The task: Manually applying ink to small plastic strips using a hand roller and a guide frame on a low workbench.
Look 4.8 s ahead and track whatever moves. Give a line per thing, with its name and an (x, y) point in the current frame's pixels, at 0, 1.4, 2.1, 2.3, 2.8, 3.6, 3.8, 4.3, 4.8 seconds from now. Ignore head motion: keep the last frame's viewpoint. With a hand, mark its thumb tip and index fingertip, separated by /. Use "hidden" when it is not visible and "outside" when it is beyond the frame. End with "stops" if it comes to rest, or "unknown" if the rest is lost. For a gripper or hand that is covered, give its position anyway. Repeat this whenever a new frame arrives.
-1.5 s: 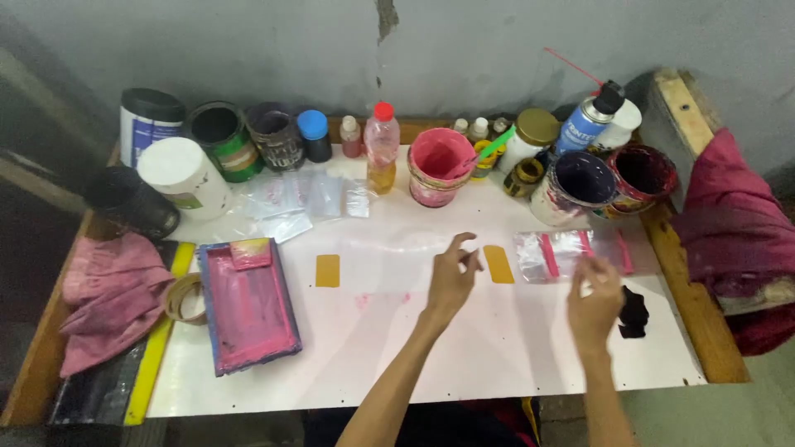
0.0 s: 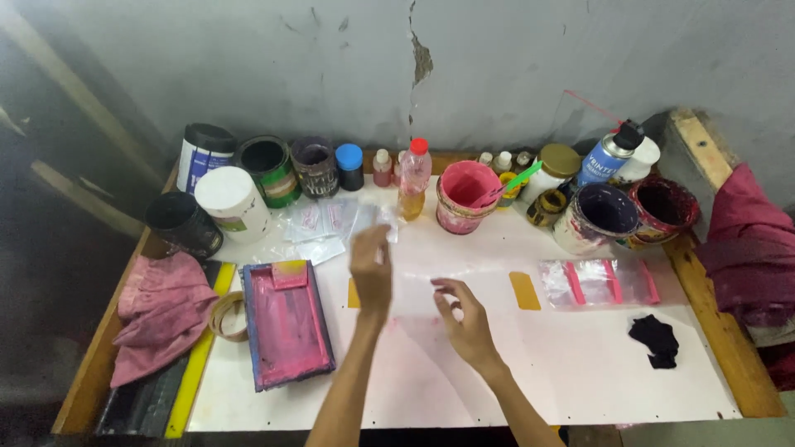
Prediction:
clear plastic strip: (376, 226) (450, 288) (440, 291) stops
left hand: (387, 241)/(389, 229) (386, 283)/(384, 276) (382, 284)/(372, 271) (381, 283)/(372, 269) (380, 284)/(370, 267) (379, 282)/(368, 267) (381, 281)/(368, 268) (376, 282)/(365, 269) (356, 279)/(365, 268)
right hand: (434, 298)/(431, 284) (515, 295)/(519, 284) (505, 291)/(509, 275) (506, 292)/(511, 273) (504, 289)/(512, 273) (507, 287)/(509, 279) stops

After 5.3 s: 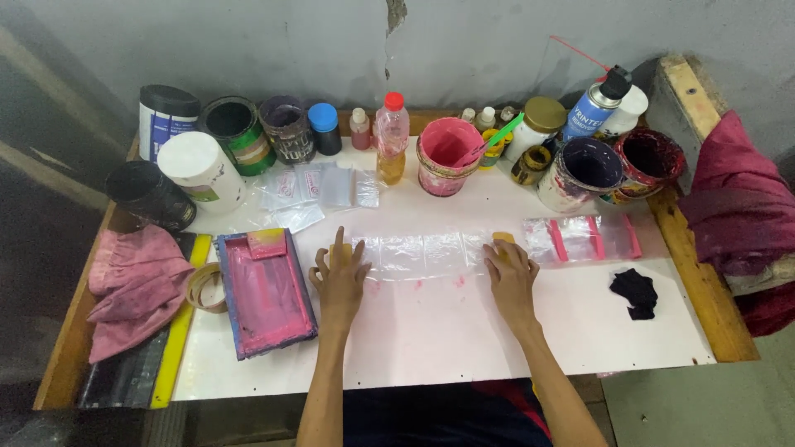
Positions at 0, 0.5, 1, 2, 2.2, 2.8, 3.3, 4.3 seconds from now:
left hand: (366, 267)/(363, 246) (361, 267)/(359, 244) (389, 263)/(383, 240) (378, 267)/(359, 241) (383, 263)/(373, 238) (381, 265)/(378, 242) (373, 263)/(373, 241) (351, 259)/(356, 245)
right hand: (486, 260)/(480, 248) (488, 260)/(481, 247) (463, 259)/(464, 237) (470, 264)/(486, 234) (461, 266)/(465, 237) (470, 257)/(471, 232) (479, 257)/(479, 238) (491, 256)/(491, 235)

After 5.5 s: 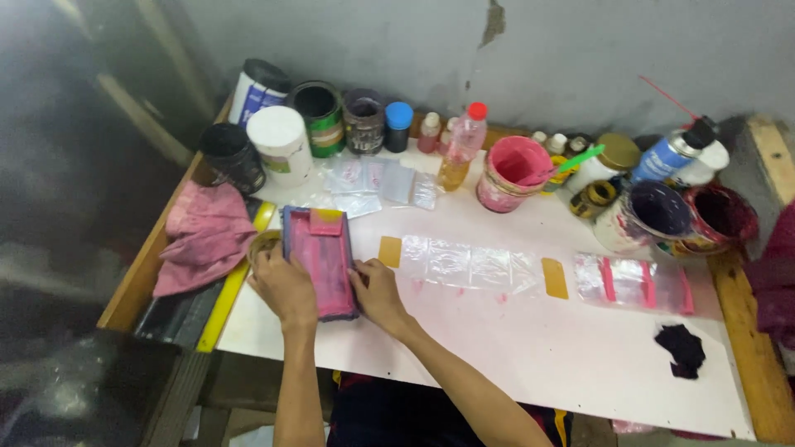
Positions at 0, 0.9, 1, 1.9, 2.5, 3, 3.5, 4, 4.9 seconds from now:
blue screen-printing frame with pink ink: (319, 262) (432, 270) (438, 267) (429, 260) (428, 260) (427, 261) (427, 261) (426, 261) (432, 261)
left hand: (293, 257)/(284, 245) (410, 253)/(406, 248) (412, 252)/(410, 247) (402, 272)/(398, 268) (401, 271)/(396, 268) (401, 271)/(396, 270) (401, 272)/(395, 270) (400, 271)/(396, 270) (404, 266)/(411, 243)
right hand: (348, 272)/(349, 266) (450, 292)/(462, 278) (461, 288)/(471, 274) (449, 277)/(463, 265) (449, 277)/(463, 264) (452, 278)/(461, 264) (452, 279)/(462, 264) (452, 277)/(462, 264) (462, 233)/(457, 222)

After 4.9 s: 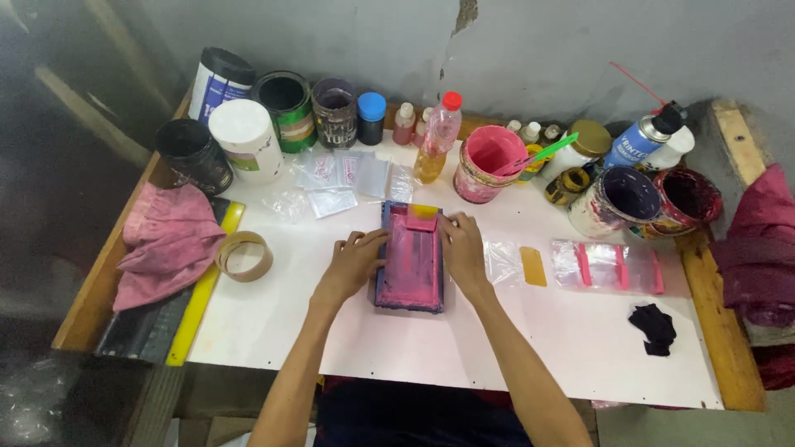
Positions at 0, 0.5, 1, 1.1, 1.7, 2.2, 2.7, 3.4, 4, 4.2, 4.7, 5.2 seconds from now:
small yellow squeegee with pink ink: (422, 217) (420, 216) (418, 222) (417, 220) (412, 226) (413, 227) (415, 224) (412, 225) (412, 222) (412, 223) (409, 219) (408, 243)
right hand: (440, 227)/(434, 216) (424, 216)/(420, 206) (424, 223)/(417, 221) (422, 222)/(416, 218) (420, 226)/(411, 224) (423, 229)/(413, 225) (422, 226)/(414, 222) (420, 227)/(413, 224) (419, 224)/(412, 220) (419, 225)/(412, 221) (419, 218)/(408, 217) (416, 246)/(408, 239)

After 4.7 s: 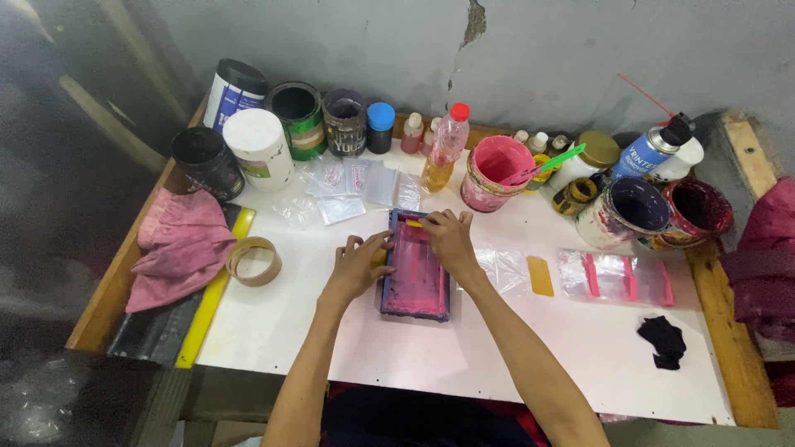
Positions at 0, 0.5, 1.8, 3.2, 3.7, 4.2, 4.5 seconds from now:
small yellow squeegee with pink ink: (417, 226) (417, 249) (416, 224) (426, 258) (429, 231) (423, 283) (427, 269)
right hand: (428, 225)/(417, 224) (425, 252)/(417, 246) (426, 224)/(416, 224) (438, 263)/(424, 256) (439, 226)/(431, 230) (439, 291)/(427, 285) (436, 276)/(429, 273)

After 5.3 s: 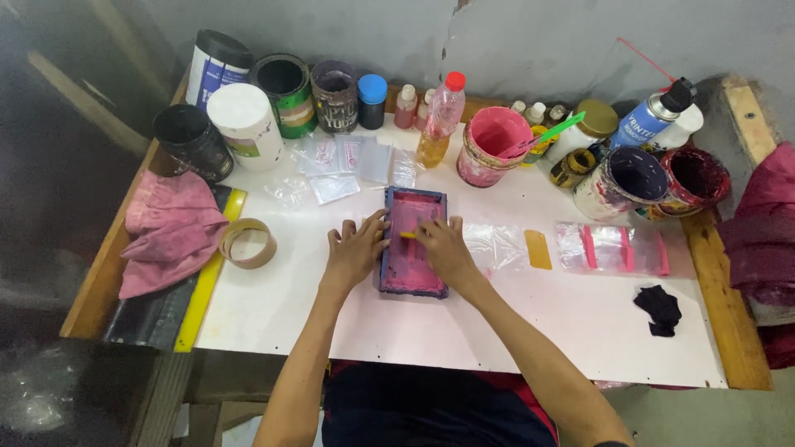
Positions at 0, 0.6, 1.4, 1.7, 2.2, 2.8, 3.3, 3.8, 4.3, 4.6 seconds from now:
blue screen-printing frame with pink ink: (415, 242) (414, 244) (414, 244) (417, 246) (418, 245) (419, 244) (418, 242) (411, 224) (476, 263) (484, 266)
small yellow squeegee with pink ink: (411, 236) (420, 249) (418, 195) (440, 192) stops
left hand: (389, 242)/(386, 231) (388, 244)/(385, 233) (389, 245)/(387, 233) (389, 246)/(388, 232) (397, 232)/(383, 225) (395, 234)/(386, 229) (393, 230)/(385, 229) (381, 214)/(375, 212) (445, 258)/(445, 253) (470, 251)/(449, 253)
right hand: (425, 239)/(415, 232) (433, 248)/(416, 238) (422, 196)/(419, 187) (458, 215)/(452, 204) (458, 255)/(452, 241) (454, 259)/(449, 242) (451, 258)/(449, 242) (451, 259)/(449, 239) (501, 272)/(511, 262) (510, 273)/(514, 266)

